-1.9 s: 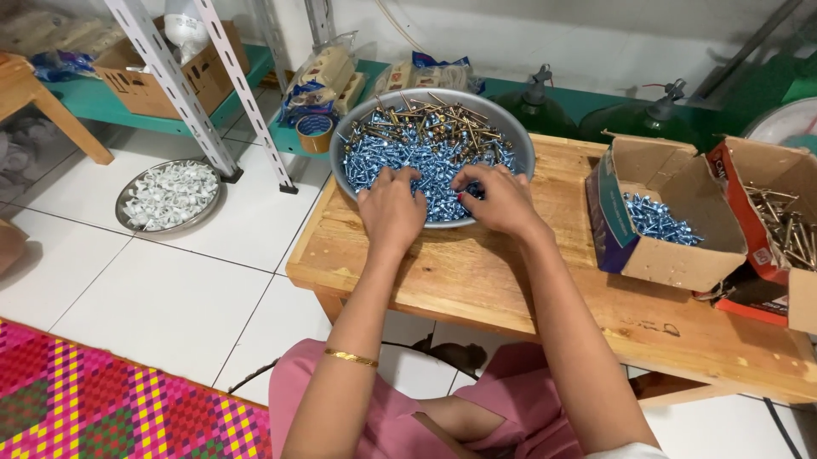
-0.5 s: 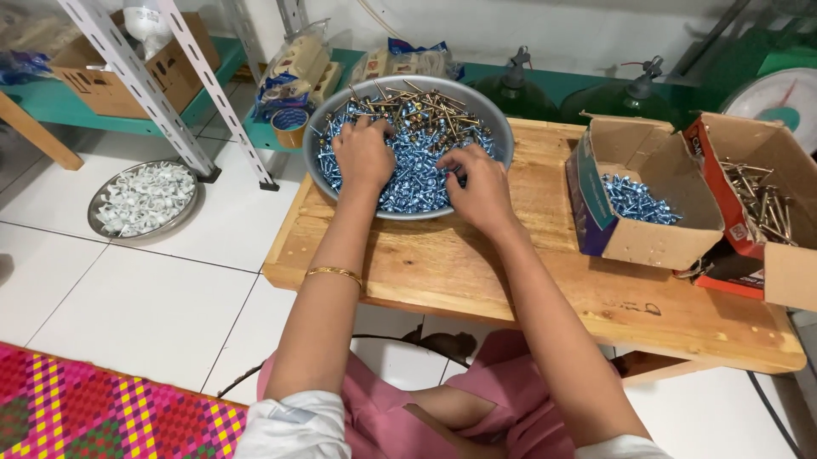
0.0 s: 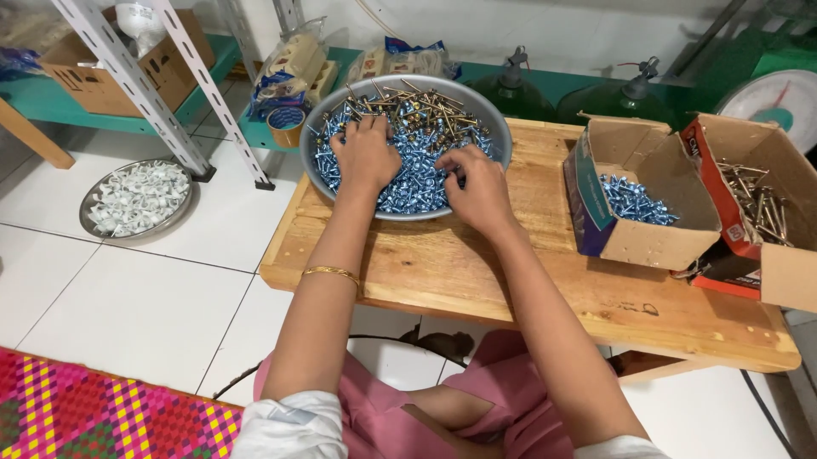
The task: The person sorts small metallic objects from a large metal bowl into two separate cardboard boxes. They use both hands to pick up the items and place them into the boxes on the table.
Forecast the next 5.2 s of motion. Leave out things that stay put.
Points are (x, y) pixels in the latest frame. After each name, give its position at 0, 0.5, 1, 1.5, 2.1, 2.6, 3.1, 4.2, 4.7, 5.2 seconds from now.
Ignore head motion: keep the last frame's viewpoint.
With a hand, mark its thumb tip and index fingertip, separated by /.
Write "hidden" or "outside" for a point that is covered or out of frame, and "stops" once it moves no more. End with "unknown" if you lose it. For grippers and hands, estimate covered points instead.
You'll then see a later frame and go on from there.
short blue screw: hidden hidden hidden hidden hidden (428, 155) (417, 147) (659, 153) (693, 175) hidden
long brass screw: hidden hidden hidden hidden hidden (449, 136) (439, 145) (713, 148) (793, 197) (794, 200)
left hand: (386, 148)/(388, 141) (392, 144)/(381, 132) (383, 149)/(382, 141) (385, 127)/(394, 122) (426, 146)/(426, 129) (427, 159)/(432, 144) (412, 151)/(413, 141) (658, 167)/(667, 146) (693, 182)/(692, 172) (690, 188)/(681, 187)
right hand: (452, 180)/(439, 171) (450, 180)/(441, 173) (451, 176)/(442, 168) (445, 167)/(438, 156) (433, 162)/(428, 158) (448, 146)/(435, 146) (444, 149)/(436, 147) (717, 181)/(723, 149) (802, 213)/(807, 190) (798, 217)/(810, 202)

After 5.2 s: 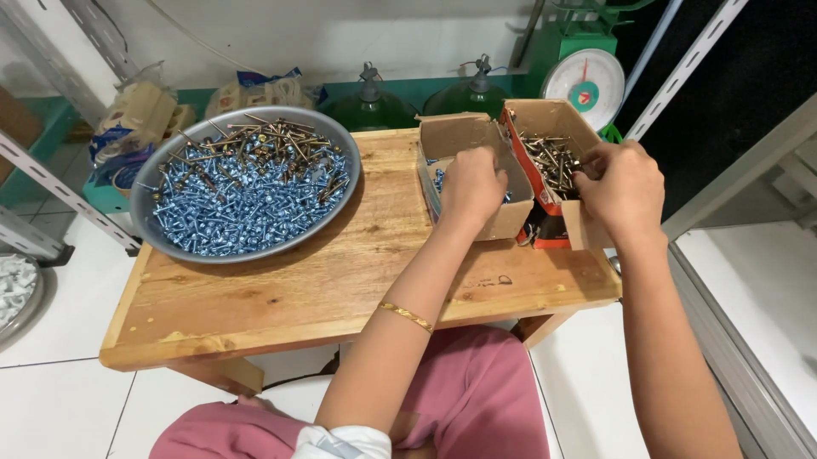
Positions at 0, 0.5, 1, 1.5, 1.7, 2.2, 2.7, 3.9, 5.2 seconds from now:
short blue screw: hidden hidden hidden hidden hidden hidden hidden (197, 199) (255, 187)
long brass screw: hidden hidden hidden hidden hidden hidden hidden (286, 184) (318, 175)
left hand: (499, 174)/(494, 174) (481, 162)/(485, 153) (328, 178)/(324, 166) (201, 218)/(197, 207) (206, 226)/(191, 211) (219, 222)/(205, 200) (203, 219)/(210, 216) (196, 209)/(197, 206) (252, 195)/(252, 190)
right hand: (582, 180)/(586, 167) (528, 170)/(528, 161) (392, 179)/(388, 174) (311, 195)/(301, 189) (314, 195)/(304, 191) (320, 197)/(319, 191) (312, 194)/(308, 190) (304, 194)/(305, 190) (337, 194)/(333, 184)

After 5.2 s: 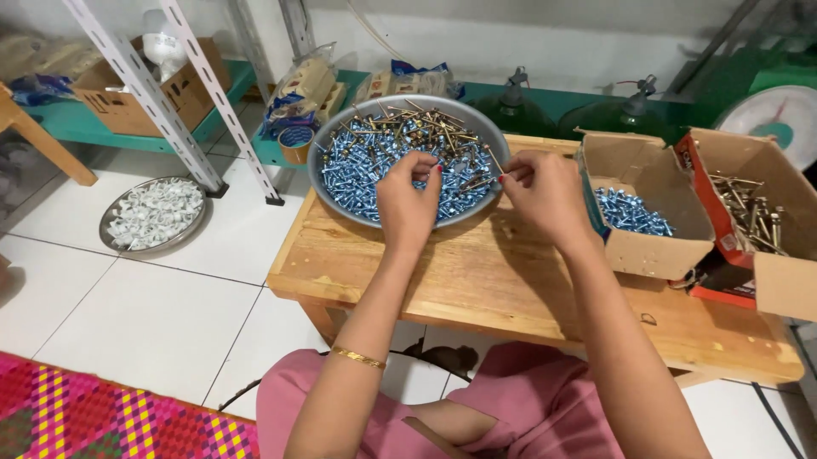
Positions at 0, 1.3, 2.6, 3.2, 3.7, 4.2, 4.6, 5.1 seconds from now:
long brass screw: (495, 163) outside hidden hidden hidden hidden hidden hidden
left hand: (436, 170)/(437, 166) (663, 186)/(673, 196) (623, 174)/(627, 166) (436, 178)/(440, 169) (411, 194)/(411, 193) (407, 203)/(406, 195) stops
right hand: (509, 186)/(505, 175) outside (696, 184)/(695, 178) (496, 175)/(493, 168) (476, 185)/(473, 178) (484, 183)/(482, 176) (480, 174)/(478, 174) (471, 171)/(467, 170)

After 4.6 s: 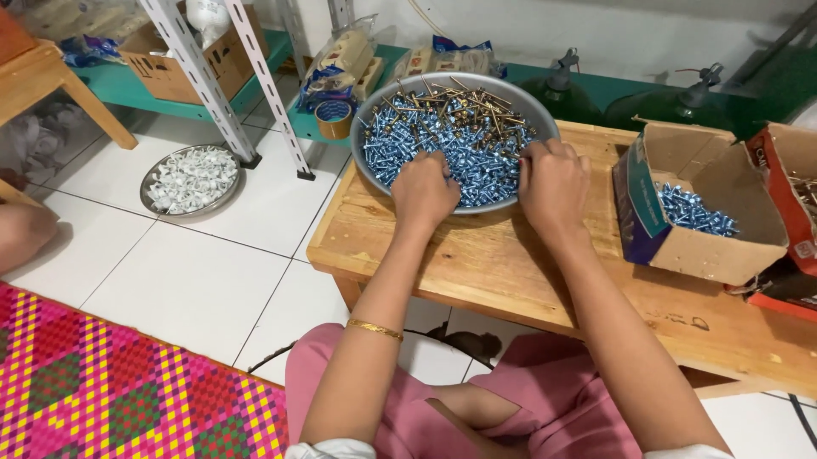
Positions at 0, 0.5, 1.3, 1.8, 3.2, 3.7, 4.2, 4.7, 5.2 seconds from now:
short blue screw: hidden hidden (442, 160) (437, 156) (772, 159) hidden hidden hidden hidden
long brass screw: hidden (508, 151) (500, 167) (494, 169) outside (803, 171) (807, 173) hidden hidden
left hand: (449, 183)/(445, 179) (449, 184)/(445, 179) (439, 166)/(441, 162) (431, 163)/(433, 155) (758, 167)/(755, 164) (719, 191)/(719, 190) (757, 184)/(740, 191) (768, 161)/(756, 169) (537, 140)/(537, 147)
right hand: (528, 162)/(527, 162) (522, 159)/(517, 158) (513, 174)/(511, 172) (507, 168)/(504, 176) outside outside outside (791, 144)/(791, 142) (606, 142)/(602, 139)

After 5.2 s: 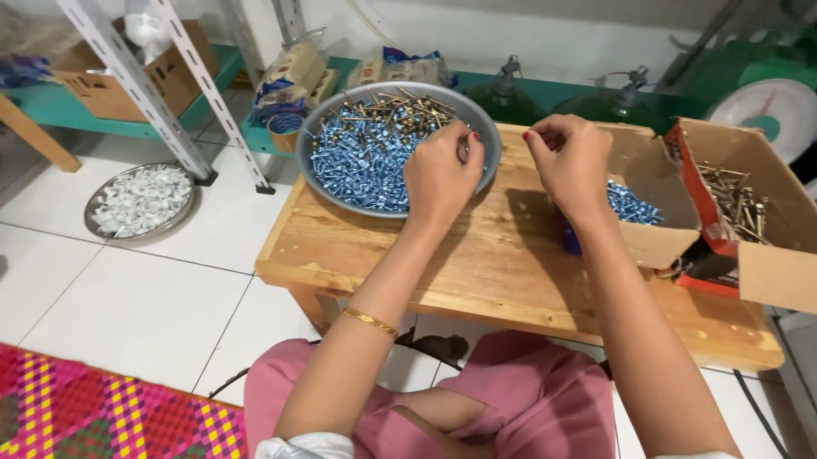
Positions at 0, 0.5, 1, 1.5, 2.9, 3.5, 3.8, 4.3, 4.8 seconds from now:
short blue screw: hidden hidden hidden hidden (402, 177) (400, 174) (402, 173) (418, 163) (537, 150)
long brass screw: hidden hidden hidden hidden (445, 157) (446, 157) (443, 158) (461, 157) (575, 137)
left hand: (468, 141)/(470, 147) (397, 181)/(396, 173) (394, 186)/(407, 182) (401, 189)/(406, 188) (394, 182)/(401, 178) (394, 182)/(399, 177) (395, 181)/(400, 177) (412, 169)/(414, 163) (531, 160)/(532, 153)
right hand: (535, 140)/(532, 137) (467, 168)/(454, 162) (462, 173)/(451, 167) (456, 159)/(449, 152) (457, 161)/(454, 156) (456, 164)/(456, 159) (453, 166)/(455, 161) (470, 168)/(475, 165) (588, 155)/(598, 153)

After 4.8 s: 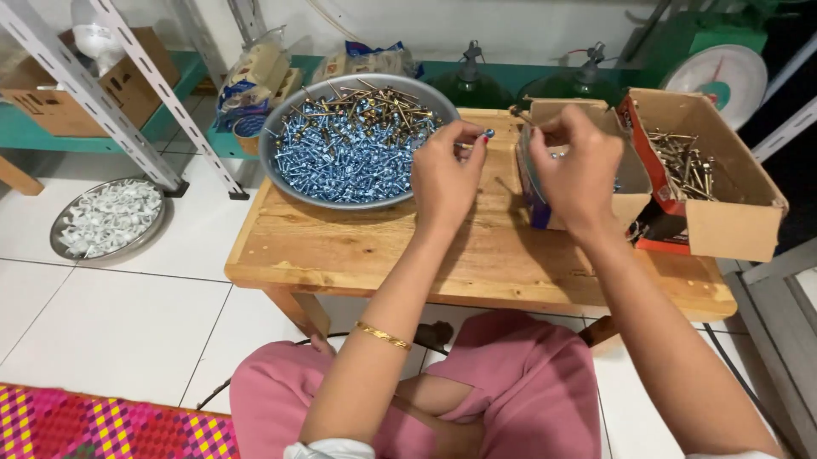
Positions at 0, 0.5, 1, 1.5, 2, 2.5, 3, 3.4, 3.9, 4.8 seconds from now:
short blue screw: (486, 134) (608, 140) hidden hidden hidden hidden hidden hidden hidden hidden
long brass screw: (522, 119) (699, 130) (720, 162) (719, 162) (706, 168) (700, 168) hidden hidden hidden hidden
left hand: (482, 144)/(482, 137) (597, 143)/(602, 136) (589, 165)/(600, 170) (612, 175)/(601, 179) (603, 167)/(596, 173) (599, 165)/(595, 170) (607, 168)/(600, 169) (437, 133)/(436, 115) (352, 160)/(353, 151) (304, 171)/(306, 156)
right hand: (536, 135)/(545, 132) (727, 143)/(732, 149) (741, 179)/(749, 182) (732, 185)/(729, 189) (729, 184)/(729, 183) (722, 181)/(720, 178) (714, 184)/(715, 180) (686, 133)/(695, 135) (401, 151)/(390, 147) (348, 168)/(323, 150)

